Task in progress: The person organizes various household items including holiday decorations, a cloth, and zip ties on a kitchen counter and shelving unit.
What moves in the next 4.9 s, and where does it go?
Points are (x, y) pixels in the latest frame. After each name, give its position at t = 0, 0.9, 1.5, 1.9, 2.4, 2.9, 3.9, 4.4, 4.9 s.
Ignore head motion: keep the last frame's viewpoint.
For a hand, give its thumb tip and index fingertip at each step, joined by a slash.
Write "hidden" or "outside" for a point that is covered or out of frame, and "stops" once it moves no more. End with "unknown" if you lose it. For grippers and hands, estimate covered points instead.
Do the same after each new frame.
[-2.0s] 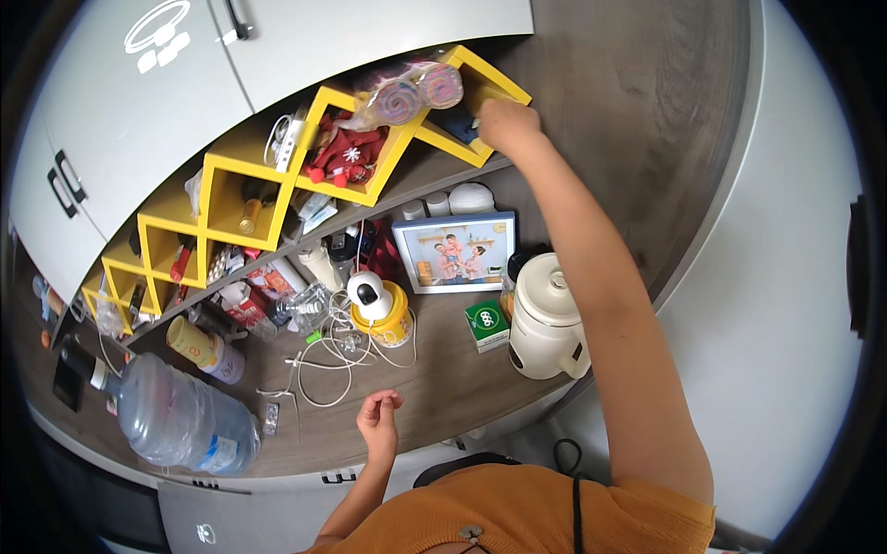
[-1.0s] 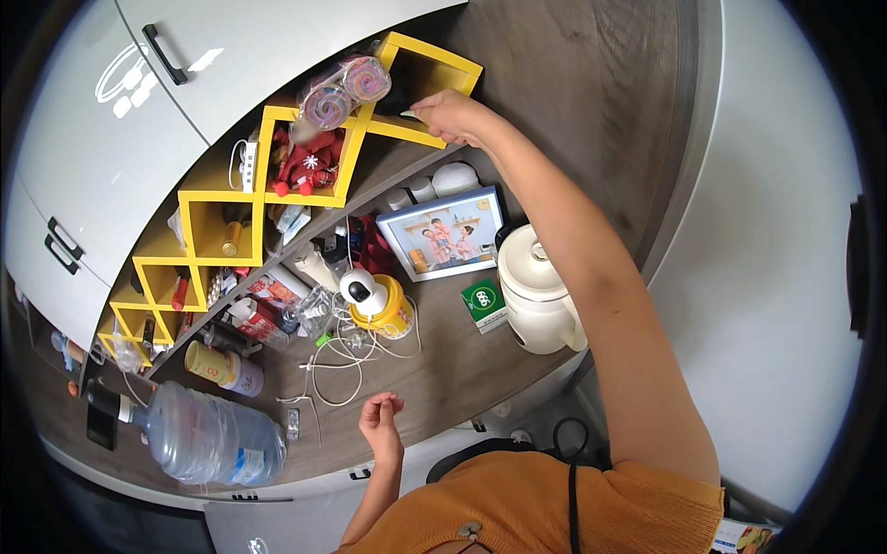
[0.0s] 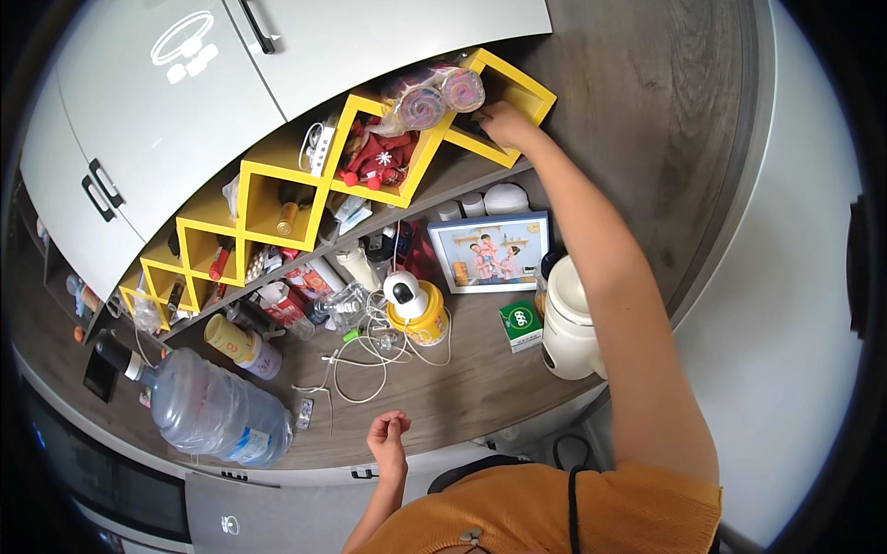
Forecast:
knife with pale green handle: (475, 118) (481, 120) (486, 123) (499, 113) (515, 101) (522, 110) hidden hidden hidden
blue cloth: (467, 125) (478, 129) (480, 133) (485, 127) (491, 121) (481, 126) (508, 119) (498, 124) (507, 125)
left hand: (393, 418)/(398, 414) (401, 416)/(405, 412) (398, 423)/(402, 418) (405, 416)/(410, 412) (414, 414)/(419, 410) (425, 416)/(430, 412) (422, 417)/(427, 415) (404, 425)/(409, 422) (413, 417)/(418, 414)
right hand: (479, 119)/(479, 116) (503, 128)/(504, 129) (503, 125)/(495, 116) (496, 119)/(498, 121) (532, 114)/(530, 108) (550, 126)/(525, 104) (540, 123)/(541, 118) (526, 145)/(506, 131) (537, 121)/(532, 110)

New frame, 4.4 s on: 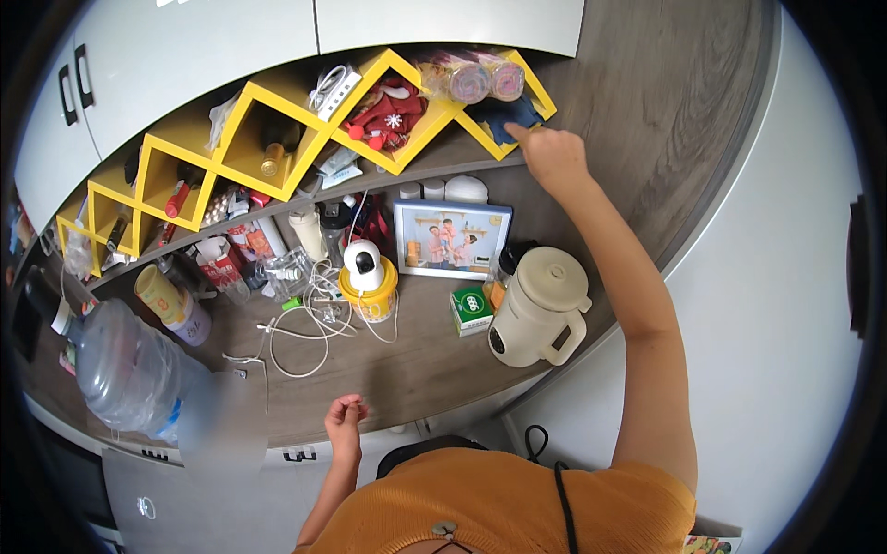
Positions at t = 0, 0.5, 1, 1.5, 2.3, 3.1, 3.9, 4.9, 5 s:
knife with pale green handle: hidden hidden (518, 136) (515, 136) (539, 120) (524, 125) (448, 300) (446, 360) (444, 362)
blue cloth: (507, 119) (509, 122) (504, 126) (498, 127) (508, 122) (509, 138) (387, 343) (385, 374) (383, 378)
right hand: (527, 144)/(512, 127) (538, 127)/(535, 115) (534, 143)/(530, 129) (534, 160)/(524, 138) (553, 130)/(546, 119) (537, 127)/(531, 114) (473, 310)/(464, 291) (465, 378)/(461, 359) (463, 380)/(460, 360)

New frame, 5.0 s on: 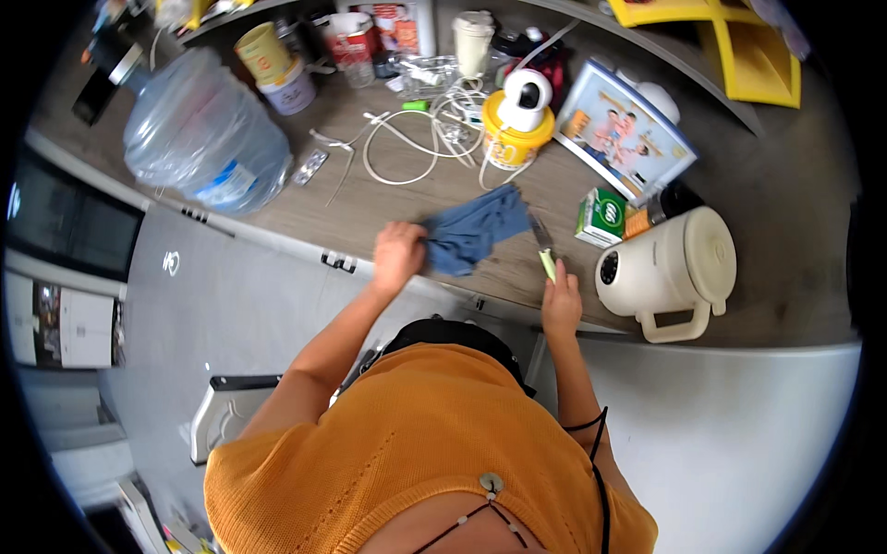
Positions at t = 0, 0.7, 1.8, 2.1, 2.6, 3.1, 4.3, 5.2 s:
knife with pale green handle: (545, 252) (526, 245) (520, 241) stops
blue cloth: (474, 230) (420, 229) (428, 232) (413, 229) (436, 232) (448, 245) stops
silver pill blister pack: (309, 166) (309, 166) (309, 166) (309, 166) (324, 163) (322, 164) (348, 192) (426, 216)
white zip ties: (340, 145) (340, 145) (340, 145) (340, 145) (340, 145) (340, 145) (412, 193) (395, 195)
left hand: (415, 243)/(420, 234) (354, 214)/(358, 205) (335, 201)/(338, 195) (311, 206)/(312, 195) (325, 172)/(317, 162) (326, 171)/(319, 166) (341, 185)/(340, 189) (410, 204)/(411, 207)
right hand: (549, 282)/(559, 261) (530, 281)/(540, 263) (466, 253)/(469, 239) (409, 237)/(405, 202) (423, 227)/(428, 201) (377, 170)/(382, 160) (438, 210)/(437, 206) (455, 235)/(453, 230)

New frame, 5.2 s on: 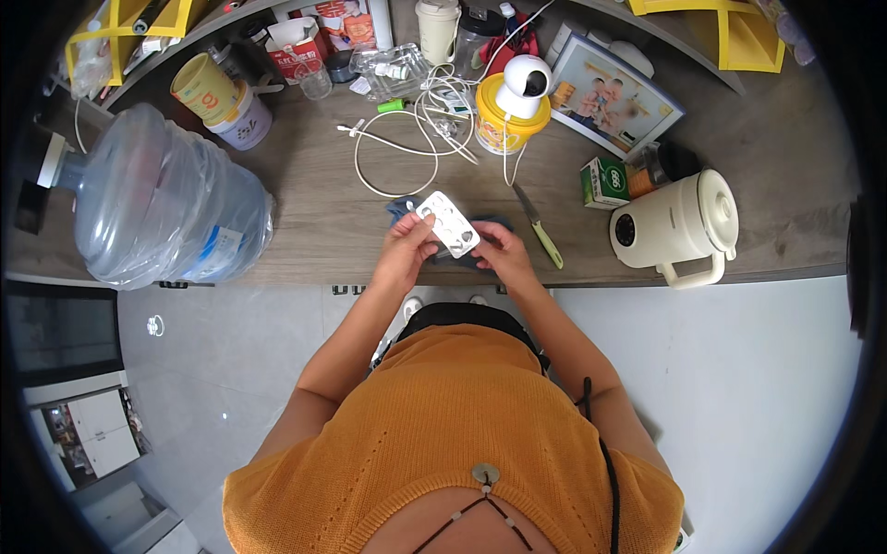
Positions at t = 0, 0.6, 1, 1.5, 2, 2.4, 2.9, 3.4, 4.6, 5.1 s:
blue cloth: (464, 240) (464, 240) (464, 240) (464, 240) (464, 240) (464, 240) (464, 240) (445, 240) (476, 223) (484, 236)
silver pill blister pack: (448, 224) (486, 195) (602, 70) (614, 20) (507, 44) outside outside hidden hidden hidden
white zip ties: (414, 213) (446, 177) (457, 198) (420, 208) (399, 211) (352, 216) (356, 216) (389, 210) (412, 254) (403, 255)
left hand: (429, 217)/(431, 220) (463, 189)/(464, 194) (439, 185)/(449, 183) (398, 197)/(407, 191) (378, 201)/(387, 196) (329, 210)/(338, 203) (335, 207)/(344, 200) (367, 200)/(374, 195) (403, 239)/(403, 227) (400, 243)/(391, 227)
right hand: (478, 235)/(473, 230) (517, 212)/(516, 214) (627, 90)/(624, 102) (641, 50)/(636, 60) (547, 68)/(546, 85) outside outside (461, 236)/(458, 205) (508, 239)/(511, 218) (558, 239)/(560, 218)

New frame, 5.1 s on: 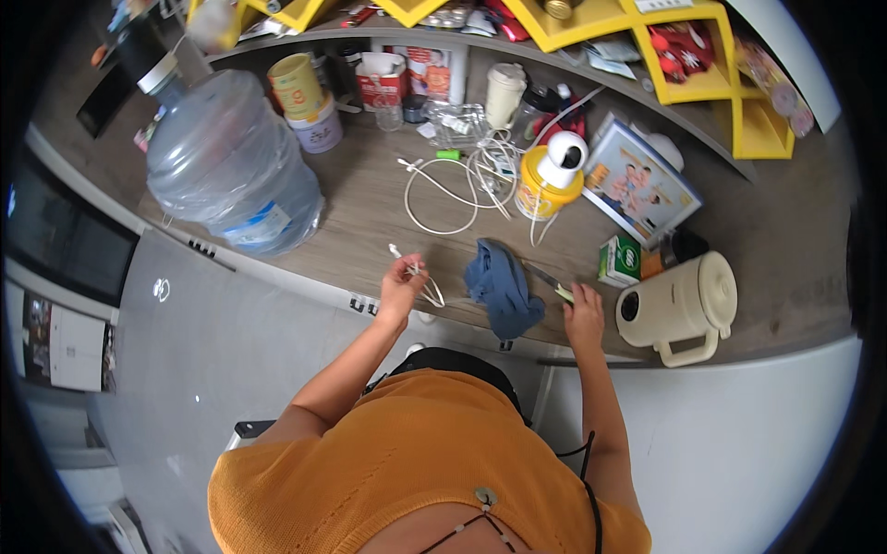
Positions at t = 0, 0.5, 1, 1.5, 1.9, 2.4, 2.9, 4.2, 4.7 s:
knife with pale green handle: (559, 288) (555, 288) (575, 295) (449, 267) (436, 258) (437, 251) (382, 283) (155, 167) (168, 85)
white zip ties: (424, 284) (410, 285) (350, 266) (338, 259) (346, 261) (338, 257) (295, 257) (160, 247) (162, 170)
left hand: (424, 272)/(420, 257) (412, 267)/(411, 258) (355, 252)/(360, 242) (343, 253)/(351, 240) (355, 254)/(359, 240) (343, 263)/(349, 255) (280, 273)/(289, 274) (162, 249)/(165, 244) (163, 173)/(167, 171)
right hand: (566, 305)/(572, 286) (572, 303)/(575, 295) (579, 315)/(583, 313) (462, 285)/(464, 283) (449, 273)/(453, 269) (455, 262)/(453, 259) (395, 271)/(398, 272) (149, 182)/(155, 173) (158, 113)/(160, 103)

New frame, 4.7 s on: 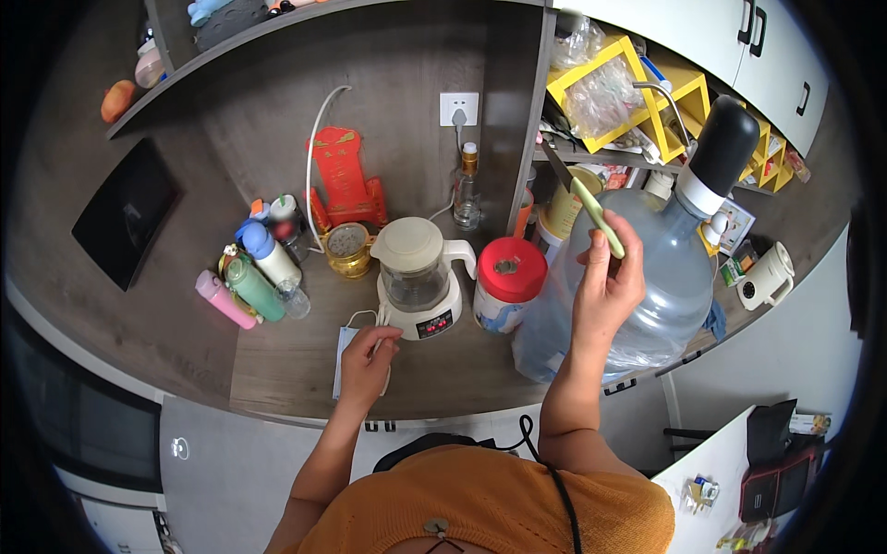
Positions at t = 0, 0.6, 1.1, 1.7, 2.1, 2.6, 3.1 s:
knife with pale green handle: (574, 186) (570, 130) (570, 123) hidden hidden hidden hidden
white zip ties: (380, 337) (397, 299) (345, 295) (377, 374) (439, 411) (570, 432) (659, 451)
left hand: (389, 341)/(397, 335) (402, 325)/(412, 315) (352, 318)/(362, 307) (362, 337)/(373, 319) (441, 398)/(450, 368) (576, 434)/(589, 402) (668, 447)/(670, 449)
right hand: (599, 234)/(608, 218) (583, 160)/(587, 144) (572, 133)/(582, 124) (466, 376)/(459, 366) (527, 469)/(520, 459) (628, 484)/(623, 474) (668, 510)/(666, 502)

